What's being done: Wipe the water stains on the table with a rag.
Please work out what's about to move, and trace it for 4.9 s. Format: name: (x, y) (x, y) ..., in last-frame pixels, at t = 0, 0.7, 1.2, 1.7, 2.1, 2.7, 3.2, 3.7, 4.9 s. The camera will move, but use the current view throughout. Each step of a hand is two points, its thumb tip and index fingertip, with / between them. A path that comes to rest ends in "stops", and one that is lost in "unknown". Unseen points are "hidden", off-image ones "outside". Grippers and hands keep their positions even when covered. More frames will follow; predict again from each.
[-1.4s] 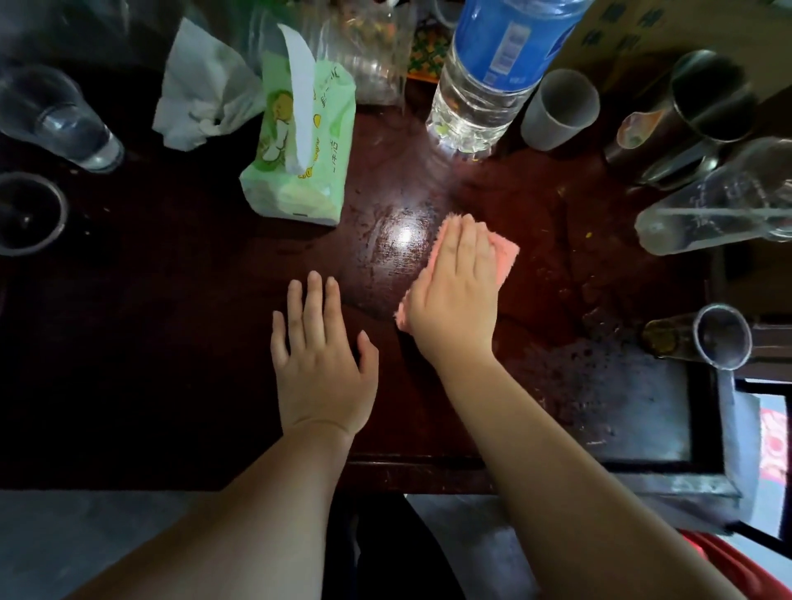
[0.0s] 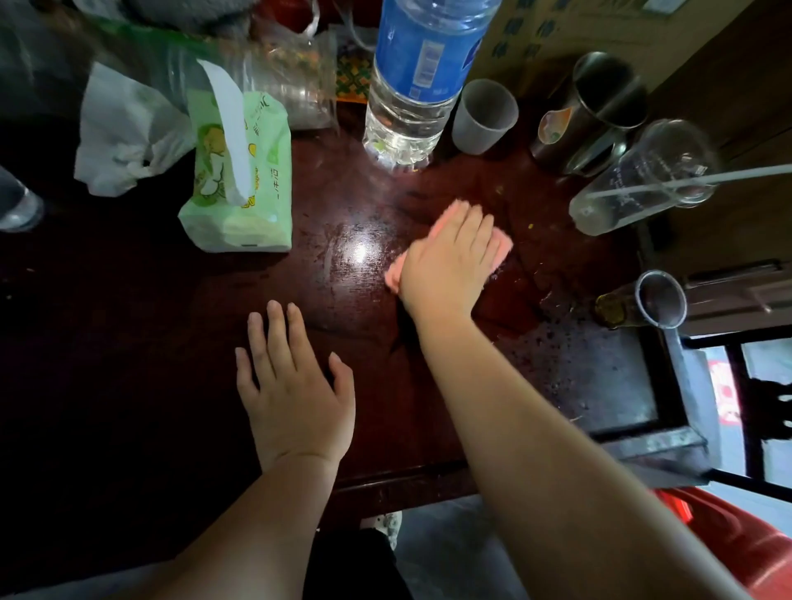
pink rag: (449, 251) (451, 258) (445, 264) (445, 264) (445, 264) (451, 230) (477, 252) (502, 223) (488, 301)
left hand: (327, 356)/(283, 311) (327, 356)/(282, 310) (328, 357)/(287, 310) (327, 356)/(292, 313) (466, 304)/(466, 254) (494, 241)/(500, 201) (512, 284)/(537, 262) (534, 251)/(560, 230) (312, 361)/(278, 310)
right hand: (434, 242)/(473, 204) (430, 240)/(475, 208) (515, 392)/(516, 398) (552, 378)/(553, 403) (545, 374)/(547, 362) (555, 370)/(545, 362) (556, 371)/(546, 369) (558, 372)/(549, 371) (489, 320)/(478, 280)

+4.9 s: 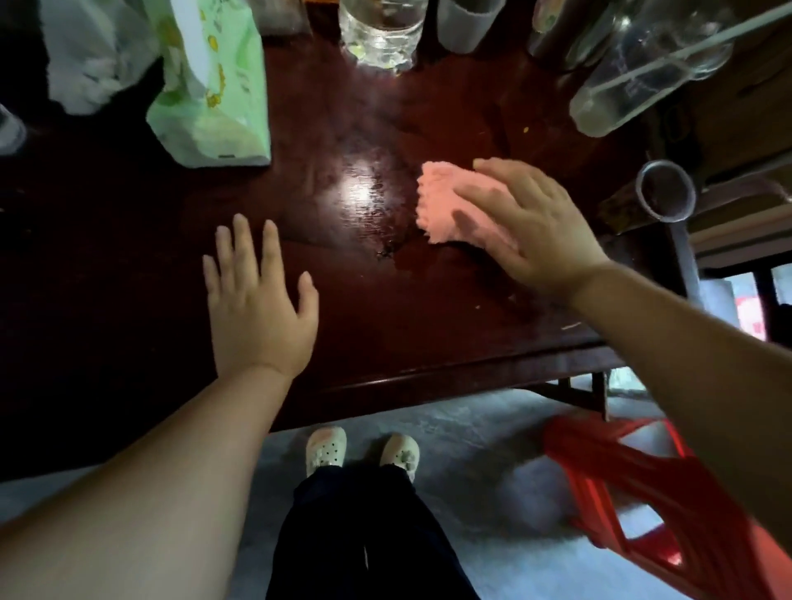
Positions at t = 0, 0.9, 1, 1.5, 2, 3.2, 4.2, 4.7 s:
pink rag: (476, 208) (485, 172) (418, 166) (477, 140) (514, 208) (546, 147) (391, 203) (396, 211)
left hand: (300, 275)/(262, 225) (299, 272)/(261, 220) (299, 273)/(260, 221) (299, 272)/(260, 221) (300, 273)/(263, 225) (300, 275)/(260, 230) (299, 284)/(264, 230) (378, 240)/(388, 180)
right hand: (475, 223)/(464, 183) (462, 151)/(482, 111) (394, 157)/(403, 108) (454, 126)/(475, 78) (493, 209)/(494, 154) (536, 137)/(551, 84) (372, 245)/(361, 183) (417, 310)/(423, 251)

